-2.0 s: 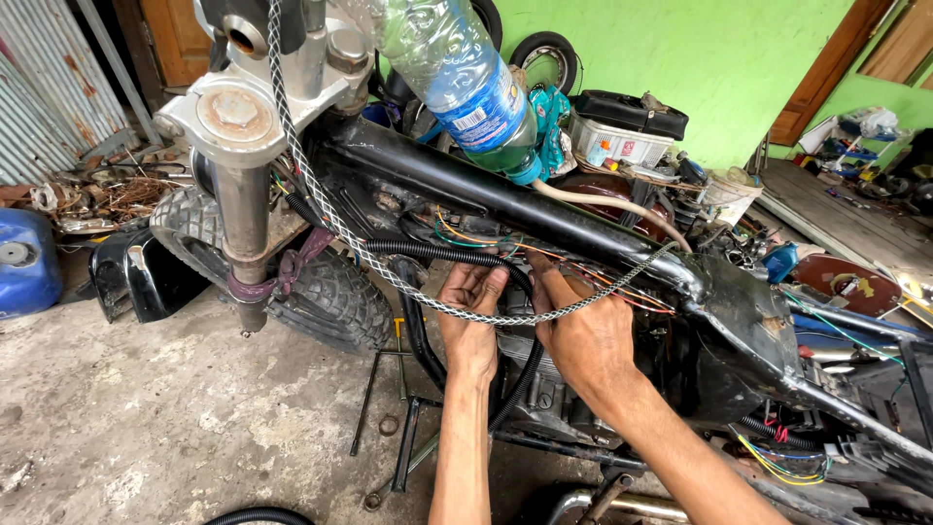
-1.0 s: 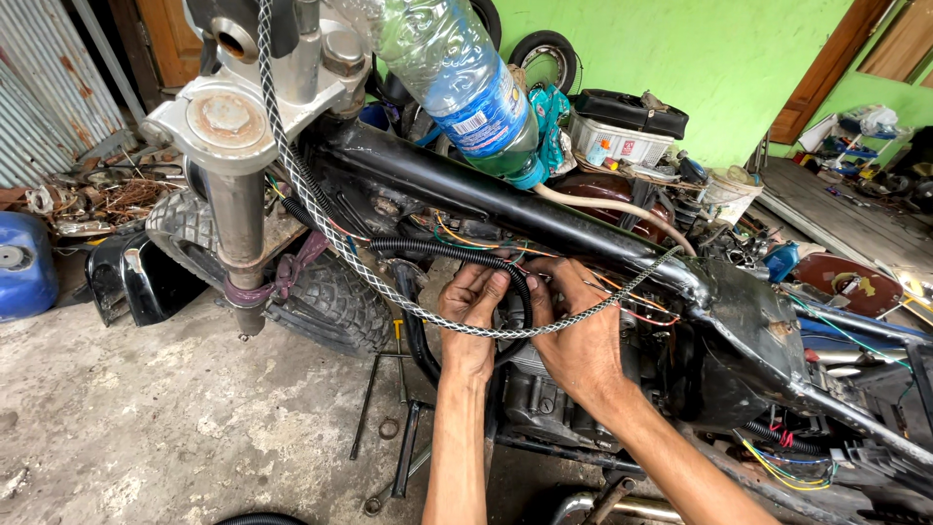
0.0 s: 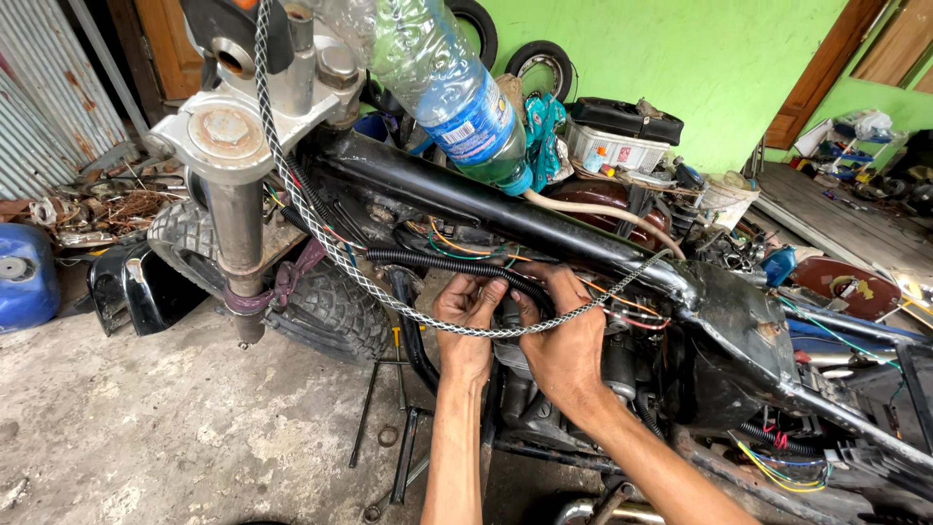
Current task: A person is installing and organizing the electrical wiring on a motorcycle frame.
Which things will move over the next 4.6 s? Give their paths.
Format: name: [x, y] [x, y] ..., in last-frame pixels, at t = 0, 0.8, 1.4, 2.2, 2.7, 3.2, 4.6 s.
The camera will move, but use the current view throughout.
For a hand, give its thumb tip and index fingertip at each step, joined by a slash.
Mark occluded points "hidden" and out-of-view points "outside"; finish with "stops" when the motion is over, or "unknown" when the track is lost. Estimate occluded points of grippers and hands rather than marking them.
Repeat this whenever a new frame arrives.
black corrugated wire conduit: [496, 273] [506, 277] [512, 282] [504, 278] [508, 276] [508, 281] [491, 279]
thin red and white wire bundle: [620, 316] [625, 334] [619, 342] [610, 328] [619, 329] [612, 329] [608, 321]

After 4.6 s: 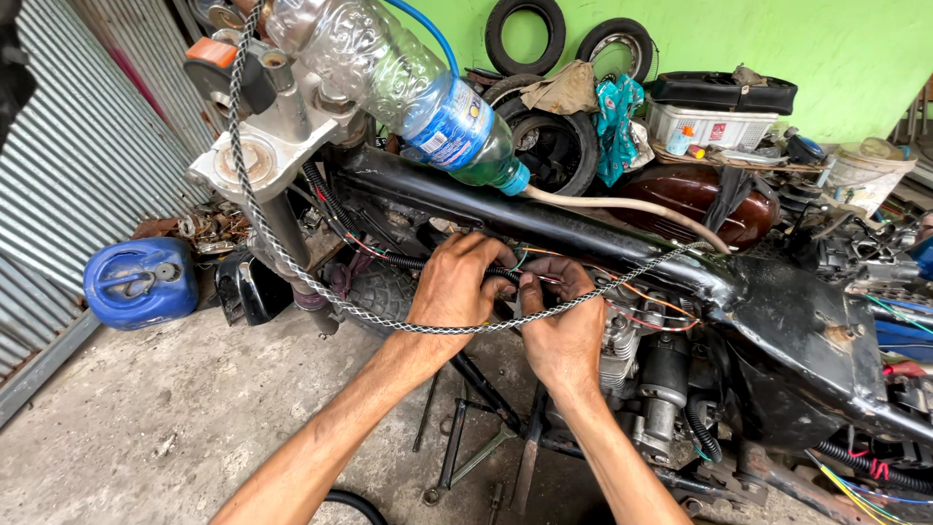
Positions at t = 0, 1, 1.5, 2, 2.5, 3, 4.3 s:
black corrugated wire conduit: [504, 274] [510, 276] [528, 280] [525, 287] [532, 285] [536, 289] [568, 308]
thin red and white wire bundle: [624, 316] [625, 331] [636, 340] [637, 336] [639, 339] [640, 339] [594, 302]
left hand: [510, 283]/[509, 264] [513, 277]/[513, 263] [522, 283]/[529, 268] [527, 285]/[532, 270] [531, 282]/[535, 271] [542, 290]/[540, 276] [533, 298]/[548, 285]
right hand: [526, 277]/[527, 267] [536, 283]/[522, 269] [536, 291]/[551, 268] [554, 283]/[550, 278] [551, 291]/[552, 279] [564, 294]/[555, 280] [592, 314]/[590, 308]

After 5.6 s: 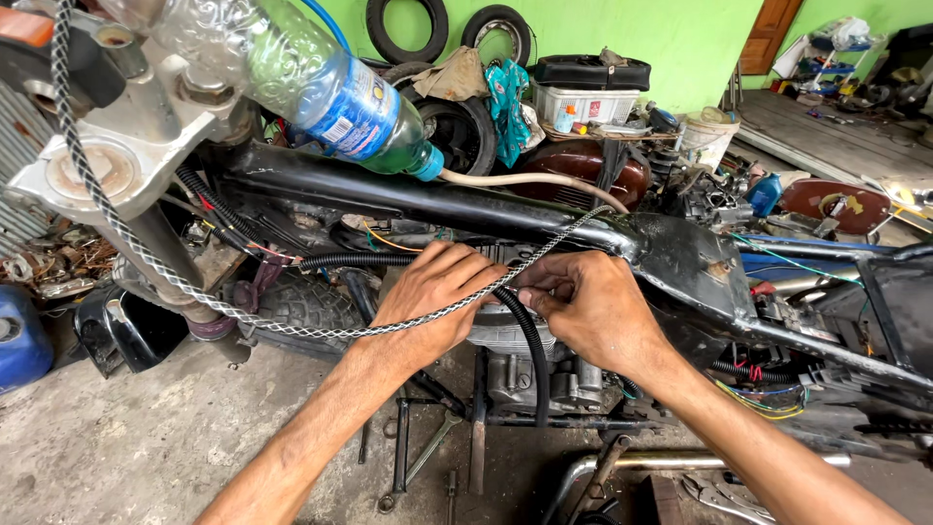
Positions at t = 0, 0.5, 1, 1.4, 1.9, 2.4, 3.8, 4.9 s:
black corrugated wire conduit: [504, 296] [508, 296] [511, 301] [518, 304] [459, 275] [427, 265] [467, 281] [508, 310]
thin red and white wire bundle: [522, 293] [523, 292] [528, 295] [553, 304] [538, 311] [579, 321] [525, 320] [565, 316]
left hand: [499, 293]/[500, 280] [501, 294]/[504, 282] [508, 300]/[506, 289] [504, 302]/[518, 283] [438, 303]/[426, 264] [398, 276]/[395, 250] [490, 307]/[497, 302] [502, 311]/[503, 295]
right hand: [529, 300]/[517, 290] [535, 299]/[522, 284] [535, 300]/[526, 280] [543, 347]/[555, 304] [543, 320]/[549, 311] [452, 298]/[452, 259] [535, 329]/[536, 306] [555, 359]/[562, 333]

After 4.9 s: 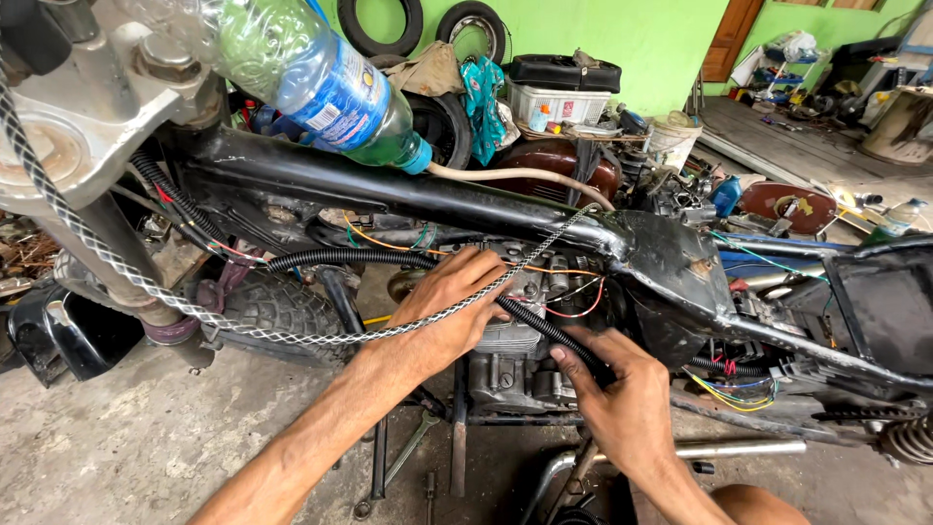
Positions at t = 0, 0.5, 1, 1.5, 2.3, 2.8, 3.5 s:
left hand: [500, 305]/[502, 288] [502, 299]/[520, 282] [519, 306]/[518, 275] [517, 315]/[517, 284] [511, 300]/[518, 283] [516, 309]/[519, 280] [510, 294]/[520, 285]

